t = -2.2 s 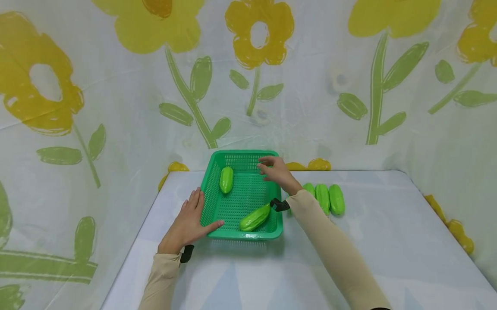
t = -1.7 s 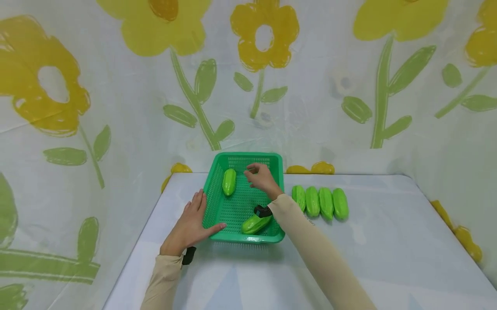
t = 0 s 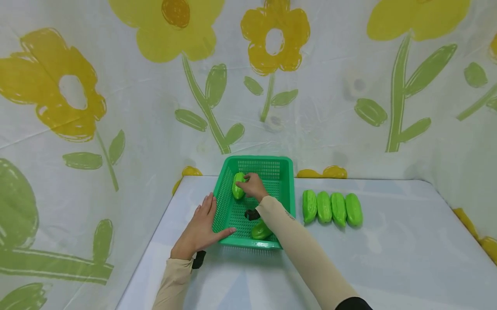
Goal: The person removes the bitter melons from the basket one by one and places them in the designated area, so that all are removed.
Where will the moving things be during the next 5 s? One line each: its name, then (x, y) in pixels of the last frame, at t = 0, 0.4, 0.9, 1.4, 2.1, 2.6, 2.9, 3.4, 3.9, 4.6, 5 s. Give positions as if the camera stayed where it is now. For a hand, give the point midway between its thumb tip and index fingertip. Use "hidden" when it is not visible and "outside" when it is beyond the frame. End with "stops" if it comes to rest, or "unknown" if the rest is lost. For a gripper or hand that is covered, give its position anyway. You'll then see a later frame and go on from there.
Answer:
green bitter melon: (238, 185) (239, 185) (238, 185) (238, 186) (238, 186) (238, 184) (237, 182) (238, 180) (244, 181) (247, 182) (253, 181)
right hand: (238, 180) (238, 181) (238, 182) (238, 183) (238, 183) (239, 182) (239, 180) (240, 178) (246, 178) (250, 180) (258, 180)

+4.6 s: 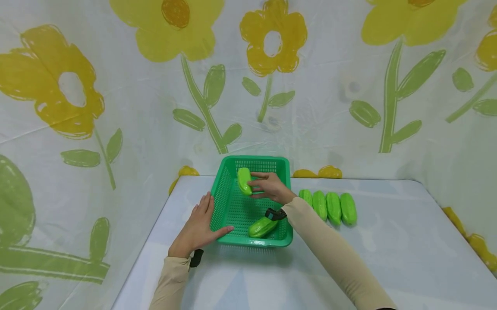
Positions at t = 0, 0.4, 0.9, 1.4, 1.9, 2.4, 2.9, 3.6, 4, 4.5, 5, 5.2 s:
green bitter melon: (245, 181) (251, 180) (268, 179) (283, 177) (300, 178) (320, 181) (339, 183) (354, 187) (360, 191) (365, 196) (367, 202) (367, 204)
right hand: (247, 179) (255, 179) (272, 177) (288, 176) (305, 177) (327, 180) (346, 184) (361, 188) (367, 193) (373, 198) (372, 203) (374, 206)

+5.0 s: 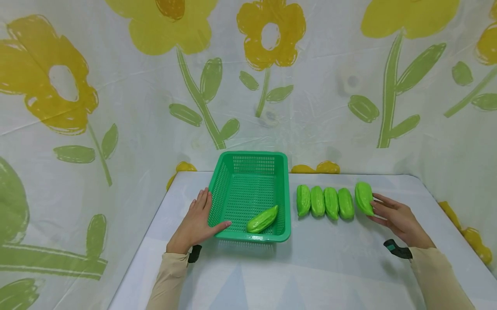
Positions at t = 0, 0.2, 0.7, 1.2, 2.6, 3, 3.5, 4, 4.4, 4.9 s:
right hand: (369, 198) (371, 201) (370, 205) (370, 206) (369, 207) (373, 206) (380, 197) (366, 181) (348, 170) (314, 165)

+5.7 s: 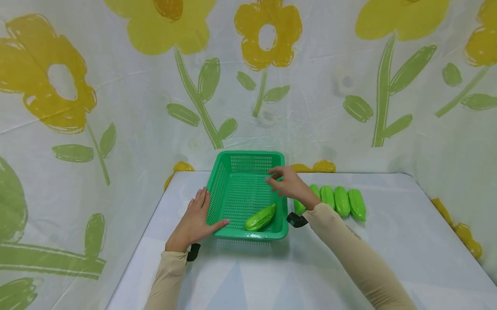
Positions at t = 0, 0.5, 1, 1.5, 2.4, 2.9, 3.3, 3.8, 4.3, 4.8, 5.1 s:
green bitter melon: (260, 218) (260, 218) (260, 218) (260, 219) (260, 218) (258, 215) (259, 212) (258, 207) (260, 202) (263, 199) (266, 198)
right hand: (264, 177) (257, 188) (256, 193) (254, 197) (252, 209) (251, 209) (250, 207) (251, 195) (253, 192) (256, 189) (259, 188)

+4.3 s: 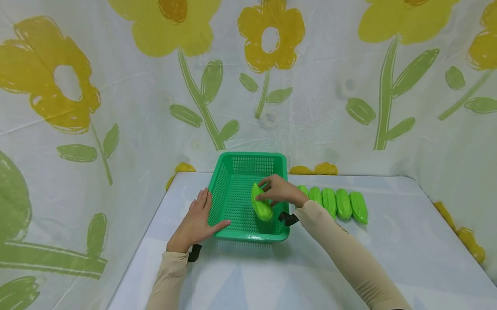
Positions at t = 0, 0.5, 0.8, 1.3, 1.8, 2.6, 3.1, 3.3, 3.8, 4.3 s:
green bitter melon: (262, 203) (264, 200) (267, 200) (274, 197) (285, 195) (304, 191) (317, 186) (321, 185) (329, 184) (337, 184)
right hand: (255, 193) (258, 190) (261, 189) (269, 186) (283, 183) (304, 179) (317, 176) (322, 176) (331, 174) (338, 174)

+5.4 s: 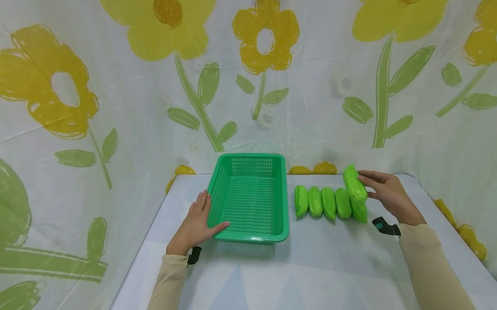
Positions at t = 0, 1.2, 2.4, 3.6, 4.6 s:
green bitter melon: (354, 184) (372, 193) (374, 203) (374, 206) (374, 208)
right hand: (357, 175) (378, 185) (381, 194) (380, 197) (390, 193)

